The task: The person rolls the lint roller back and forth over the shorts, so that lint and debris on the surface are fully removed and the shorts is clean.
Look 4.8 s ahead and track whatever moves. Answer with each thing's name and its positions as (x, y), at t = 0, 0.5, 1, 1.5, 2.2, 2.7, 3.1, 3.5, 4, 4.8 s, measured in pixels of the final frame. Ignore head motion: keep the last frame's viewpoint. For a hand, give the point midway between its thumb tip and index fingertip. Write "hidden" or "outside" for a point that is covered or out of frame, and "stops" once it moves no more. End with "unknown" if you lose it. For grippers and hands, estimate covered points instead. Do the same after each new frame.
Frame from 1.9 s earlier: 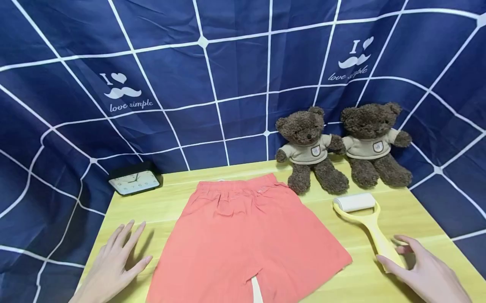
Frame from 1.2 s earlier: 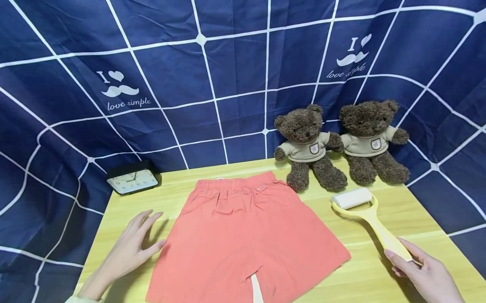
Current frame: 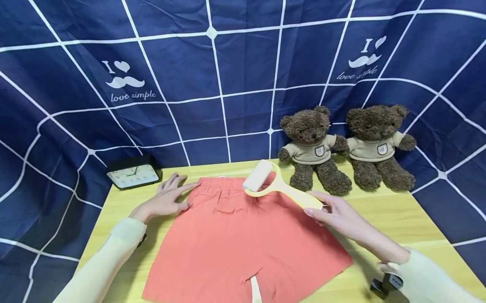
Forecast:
yellow lint roller: (279, 185) (232, 188) (217, 189) (212, 190) (215, 191) (219, 189) (231, 188) (240, 187) (254, 186) (256, 186)
right hand: (313, 203) (264, 200) (248, 197) (241, 194) (240, 194) (246, 191) (257, 189) (268, 187) (281, 185) (284, 182)

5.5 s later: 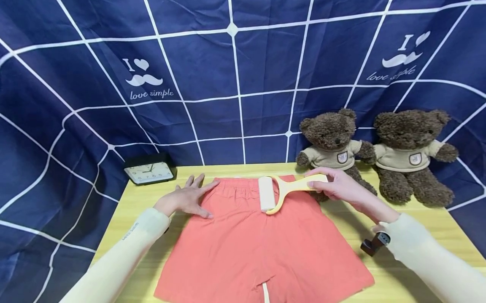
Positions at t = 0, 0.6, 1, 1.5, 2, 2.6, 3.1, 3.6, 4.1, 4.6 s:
yellow lint roller: (285, 187) (304, 185) (315, 184) (326, 184) (340, 173) (309, 196) (259, 213) (224, 222) (208, 224) (208, 224)
right hand: (314, 182) (335, 178) (348, 178) (360, 178) (382, 172) (354, 197) (300, 217) (259, 220) (241, 222) (241, 221)

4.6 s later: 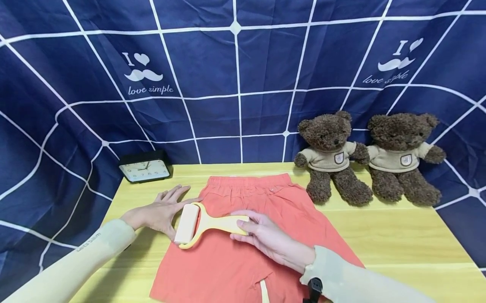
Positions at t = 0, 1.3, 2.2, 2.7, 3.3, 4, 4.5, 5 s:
yellow lint roller: (207, 222) (216, 221) (228, 220) (240, 220) (260, 218) (276, 217) (285, 217) (298, 214)
right hand: (240, 220) (250, 222) (264, 220) (278, 220) (298, 216) (309, 212) (316, 215) (330, 211)

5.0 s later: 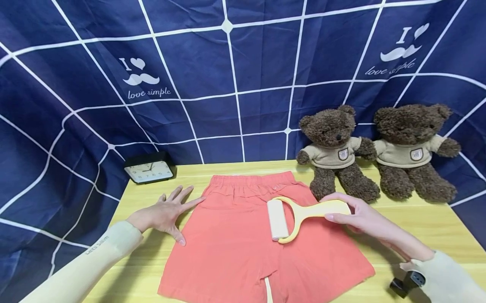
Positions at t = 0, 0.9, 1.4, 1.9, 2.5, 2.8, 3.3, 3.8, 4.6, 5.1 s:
yellow lint roller: (300, 213) (344, 215) (366, 217) (402, 218) (325, 234) (278, 240) (218, 260) (190, 262) (190, 266) (189, 267)
right hand: (333, 210) (380, 213) (407, 216) (459, 224) (377, 238) (322, 243) (255, 258) (224, 259) (223, 269) (218, 271)

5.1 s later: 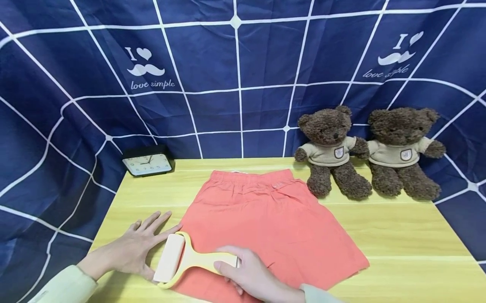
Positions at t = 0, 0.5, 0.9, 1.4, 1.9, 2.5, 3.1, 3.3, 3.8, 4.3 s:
yellow lint roller: (191, 258) (198, 258) (203, 259) (211, 259) (222, 259) (246, 257) (273, 255) (283, 253) (302, 252) (321, 249)
right hand: (219, 263) (227, 262) (232, 263) (240, 262) (253, 261) (278, 258) (306, 253) (315, 252) (336, 249) (354, 246)

